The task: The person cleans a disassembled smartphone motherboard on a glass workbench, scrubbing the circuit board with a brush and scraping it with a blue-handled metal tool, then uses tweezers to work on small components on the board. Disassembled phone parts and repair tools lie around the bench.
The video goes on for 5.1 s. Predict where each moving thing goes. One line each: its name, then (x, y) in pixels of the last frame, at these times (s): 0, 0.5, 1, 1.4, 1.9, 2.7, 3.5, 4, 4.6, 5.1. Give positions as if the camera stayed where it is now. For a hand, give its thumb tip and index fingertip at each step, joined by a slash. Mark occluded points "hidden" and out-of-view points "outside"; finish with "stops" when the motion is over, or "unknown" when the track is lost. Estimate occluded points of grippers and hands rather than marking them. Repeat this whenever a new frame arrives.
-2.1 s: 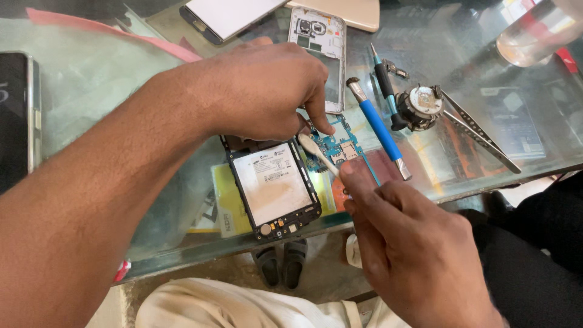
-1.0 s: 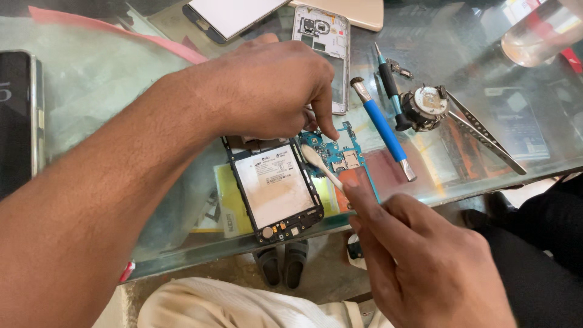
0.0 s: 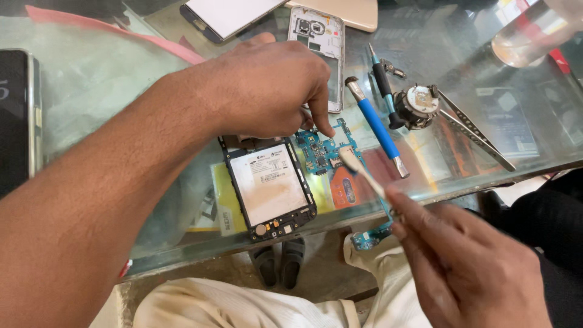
white toothbrush with blue bristles: (375, 186) (359, 185) (345, 189) (371, 178) (372, 176) (378, 188) (371, 156) (439, 212) (428, 235) (400, 242)
blue phone motherboard: (330, 150) (331, 151) (333, 150) (331, 153) (330, 153) (331, 153) (331, 146) (332, 145) (328, 142) (317, 134)
left hand: (294, 129)/(322, 133) (305, 160)/(319, 132) (301, 158)/(315, 132) (303, 158)/(318, 130) (302, 159)/(319, 130) (303, 161)/(318, 133) (303, 155)/(317, 129) (301, 154)/(316, 129) (295, 145)/(317, 127) (283, 134)/(306, 116)
right hand: (398, 238)/(393, 198) (380, 229)/(376, 188) (377, 233)/(368, 187) (382, 227)/(376, 186) (388, 215)/(383, 178) (392, 233)/(390, 193) (385, 195)/(380, 163) (452, 248)/(459, 207) (435, 257)/(445, 224) (407, 275)/(411, 243)

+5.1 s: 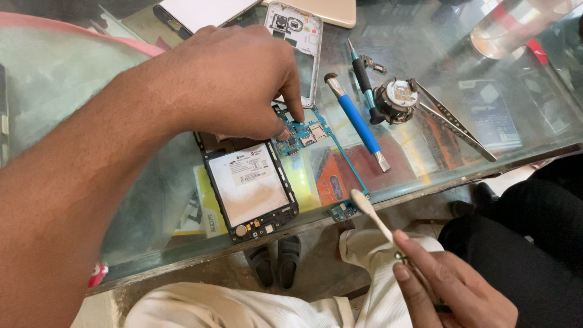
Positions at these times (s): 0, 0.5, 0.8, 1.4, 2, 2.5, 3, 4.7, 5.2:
white toothbrush with blue bristles: (390, 237) (408, 222) (368, 221) (453, 197) (403, 196) (376, 304) (334, 281) (402, 146) (339, 96)
blue phone motherboard: (304, 133) (304, 134) (307, 134) (339, 133) (319, 124) (317, 110) (308, 110) (289, 97) (289, 97)
left hand: (268, 133)/(291, 115) (266, 134)/(292, 117) (280, 131)/(299, 112) (290, 90)/(308, 72) (277, 78)/(281, 73) (274, 78)/(282, 74) (272, 75)/(277, 74) (303, 98)/(339, 64) (291, 40)/(306, 29)
right hand: (398, 270)/(400, 238) (368, 235)/(394, 205) (355, 219)/(362, 198) (429, 211)/(423, 211) (383, 216)/(368, 218) (353, 240)/(375, 279) (327, 230)/(358, 254) (385, 168)/(404, 169) (388, 137)/(374, 129)

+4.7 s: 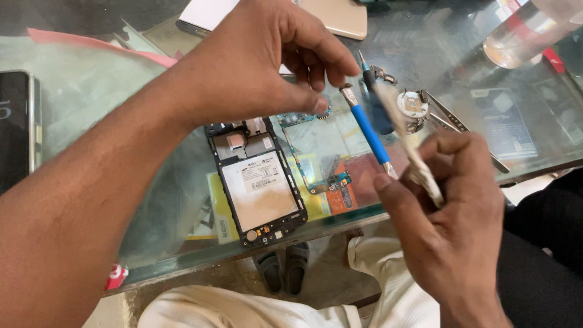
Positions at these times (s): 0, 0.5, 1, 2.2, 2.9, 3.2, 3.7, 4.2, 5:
white toothbrush with blue bristles: (412, 155) (348, 106) hidden hidden hidden hidden (177, 73) stops
blue-handled double-ended metal brush: (370, 134) (370, 134) (370, 134) (430, 111) (381, 131) (366, 134) (362, 131) (374, 130) (368, 126)
left hand: (314, 107)/(349, 75) (303, 52)/(318, 41) (199, 3)/(201, 14) (257, 88)/(277, 79) (271, 91)/(281, 81) (270, 103)/(280, 92) (268, 101)/(279, 98) (268, 103)/(279, 101) (269, 108)/(286, 104)
right hand: (395, 176)/(414, 177) (398, 146)/(384, 138) (374, 165)/(389, 142) (446, 116)/(411, 93) (350, 122)/(351, 103) (337, 129)/(337, 115) (340, 131)/(342, 122) (345, 131)/(347, 125) (344, 124)/(343, 107)

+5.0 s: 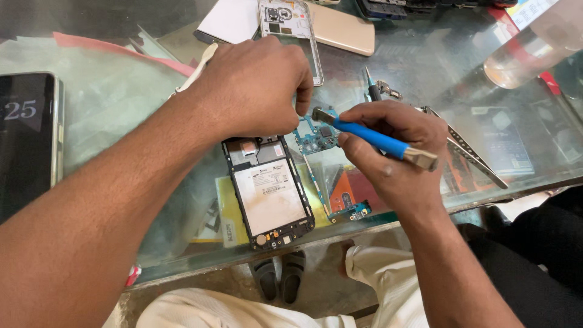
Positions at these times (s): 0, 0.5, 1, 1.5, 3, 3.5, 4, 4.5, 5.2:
blue-handled double-ended metal brush: (373, 138) (379, 123) (383, 119) (374, 118) (374, 145) (378, 138) (378, 131) (377, 131) (383, 129)
left hand: (277, 117)/(293, 113) (268, 117)/(302, 115) (270, 117)/(302, 118) (273, 119)/(301, 121) (295, 137)/(312, 121) (292, 137)/(312, 121) stops
right hand: (349, 134)/(349, 119) (355, 128)/(347, 124) (357, 127)/(350, 128) (354, 125)/(347, 126) (341, 149)/(333, 139) (339, 147)/(334, 139) (343, 146)/(339, 138) (349, 146)/(343, 141) (358, 140)/(349, 138)

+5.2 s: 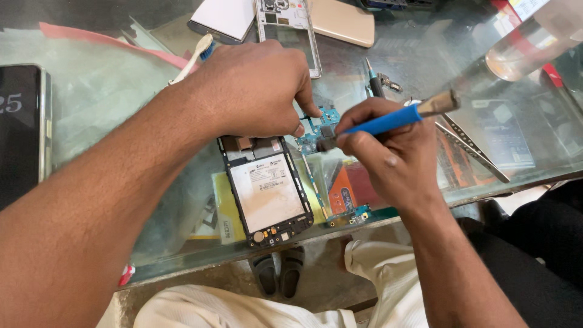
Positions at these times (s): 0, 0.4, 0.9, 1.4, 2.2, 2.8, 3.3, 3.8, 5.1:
blue-handled double-ended metal brush: (383, 123) (395, 115) (386, 113) (379, 118) (400, 122) (414, 115) (419, 132) (388, 168) (433, 154)
right hand: (357, 135)/(348, 132) (362, 130)/(353, 129) (359, 126)/(353, 123) (353, 128)/(346, 125) (367, 128)/(356, 127) (374, 121)/(363, 120) (396, 126)/(386, 110) (375, 160)/(381, 154) (407, 149)/(407, 132)

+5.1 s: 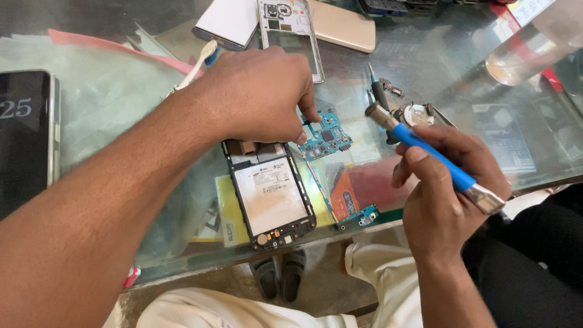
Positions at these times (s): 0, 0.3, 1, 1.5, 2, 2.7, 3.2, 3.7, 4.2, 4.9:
blue-handled double-ended metal brush: (434, 158) (433, 179) (397, 189) (397, 189) (403, 187) (396, 193) (402, 175) (405, 173) (403, 173) (398, 166)
left hand: (287, 138)/(309, 119) (280, 134)/(305, 119) (309, 153)/(305, 121) stops
right hand: (408, 153)/(408, 136) (407, 155)/(410, 148) (380, 174)/(388, 165) (377, 173)/(386, 166) (379, 171)/(389, 167) (378, 175)/(388, 169) (381, 159)/(393, 152) (384, 156)/(392, 151) (382, 156)/(391, 148) (381, 155)/(392, 146)

